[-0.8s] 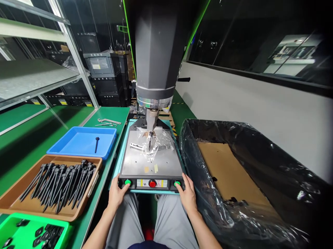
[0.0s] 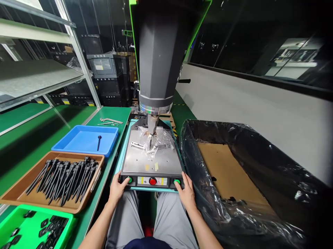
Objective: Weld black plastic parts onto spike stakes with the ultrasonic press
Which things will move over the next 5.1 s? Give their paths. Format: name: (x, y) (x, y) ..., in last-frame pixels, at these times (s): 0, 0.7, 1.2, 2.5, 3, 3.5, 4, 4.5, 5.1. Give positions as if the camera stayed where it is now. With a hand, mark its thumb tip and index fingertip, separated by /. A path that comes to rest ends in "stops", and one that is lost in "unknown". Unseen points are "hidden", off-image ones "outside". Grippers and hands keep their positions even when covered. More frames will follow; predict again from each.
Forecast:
left hand: (127, 178)/(122, 171) (138, 141)/(135, 139) (142, 139)/(141, 128) (129, 125)/(131, 129) (141, 130)/(138, 130) unknown
right hand: (177, 182)/(182, 172) (177, 182)/(182, 172) (177, 181)/(182, 172) (167, 147)/(170, 143) (170, 148)/(171, 143) (171, 151)/(175, 143) (170, 153)/(173, 145) (169, 152)/(166, 151) (155, 164)/(153, 156)

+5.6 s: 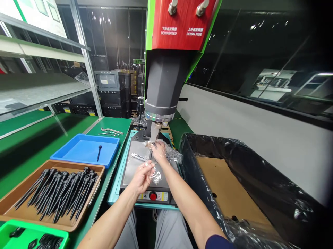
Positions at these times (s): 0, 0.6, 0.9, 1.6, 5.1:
clear plastic film: (161, 159) (151, 156) (155, 157) stops
black spike stake with cap: (151, 153) (151, 170) (154, 201) (148, 195) hidden
left hand: (152, 163)/(150, 161) (144, 159)/(140, 154) (136, 169)/(132, 166) (147, 200)/(148, 199) (153, 210)/(151, 202)
right hand: (152, 145)/(152, 143) (154, 159)/(155, 161) (151, 191)/(151, 186) (144, 201)/(144, 185) unknown

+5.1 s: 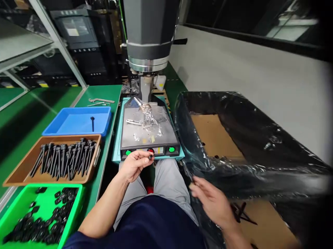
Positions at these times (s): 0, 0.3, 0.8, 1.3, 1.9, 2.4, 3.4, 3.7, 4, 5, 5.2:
black spike stake: hidden (156, 167) (160, 172) (164, 171) (164, 138) (160, 134) (148, 113) stops
small black plastic cap: (151, 157) (148, 158) (150, 155) (159, 156) (158, 128) (155, 121) (149, 107) stops
left hand: (148, 160)/(147, 155) (147, 161)/(145, 155) (149, 159)/(148, 153) (159, 159)/(158, 155) (141, 137)/(143, 139) (145, 131)/(145, 135) (142, 119)/(140, 113) (144, 119)/(141, 114) (143, 120)/(141, 116) (145, 128)/(139, 123) (146, 129)/(140, 124)

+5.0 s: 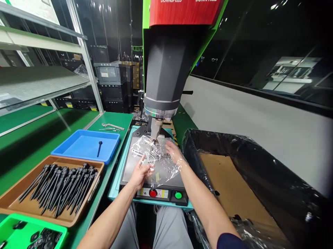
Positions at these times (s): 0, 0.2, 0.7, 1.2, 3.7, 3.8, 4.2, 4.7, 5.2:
clear plastic film: (155, 156) (156, 157) (156, 154) (159, 162) stops
left hand: (150, 164)/(144, 156) (152, 165)/(146, 157) (151, 164)/(146, 158) (139, 153)/(132, 146) unknown
right hand: (165, 145)/(165, 141) (165, 147)/(165, 144) (167, 163)/(165, 158) (176, 177)/(175, 167) (181, 170)/(180, 172) (184, 174)/(184, 174) (182, 193)/(190, 187) (179, 193)/(187, 187) (179, 195)/(187, 188)

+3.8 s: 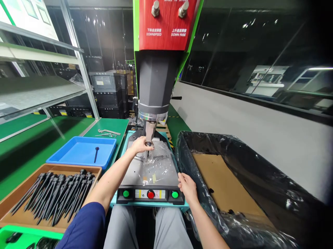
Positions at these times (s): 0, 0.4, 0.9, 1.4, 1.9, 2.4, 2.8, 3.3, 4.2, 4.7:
clear plastic film: (157, 161) (157, 161) (157, 161) (157, 161) (157, 161) (151, 162) (149, 158) (152, 155) (149, 159) (149, 159)
black spike stake: (148, 151) (148, 152) (148, 152) (148, 152) (148, 152) (148, 152) (148, 152) (149, 148) (152, 185) (149, 187)
small black plastic cap: (149, 144) (149, 144) (149, 144) (149, 144) (149, 144) (149, 144) (149, 144) (150, 143) (153, 183) (149, 184)
left hand: (153, 148)/(149, 141) (123, 173)/(119, 166) (125, 191)/(120, 181) (125, 189)/(120, 182) (139, 160)/(133, 155) (142, 166)/(142, 168) (140, 159)/(142, 161) (141, 154)/(142, 157) (127, 158)/(128, 159) (151, 195)/(149, 195)
right hand: (179, 173)/(179, 174) (178, 192)/(185, 186) (176, 193)/(182, 187) (176, 194)/(183, 187) (177, 195)/(182, 188) (167, 197)/(166, 195) (139, 183)/(135, 184) (148, 145)/(148, 142) (150, 187)/(152, 181) (147, 188)/(149, 180)

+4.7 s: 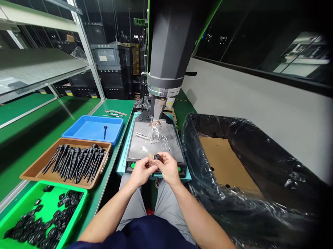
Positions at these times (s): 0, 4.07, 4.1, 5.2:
black spike stake: hidden (234, 219) (220, 211) (159, 199)
small black plastic cap: hidden (134, 170) (138, 172) (150, 181)
left hand: (158, 166)/(156, 166) (138, 172)/(138, 169) (138, 172)/(138, 169) (149, 182)/(149, 178)
right hand: (154, 160)/(156, 155) (241, 230)/(232, 218) (225, 219)/(217, 210) (153, 183)/(149, 193)

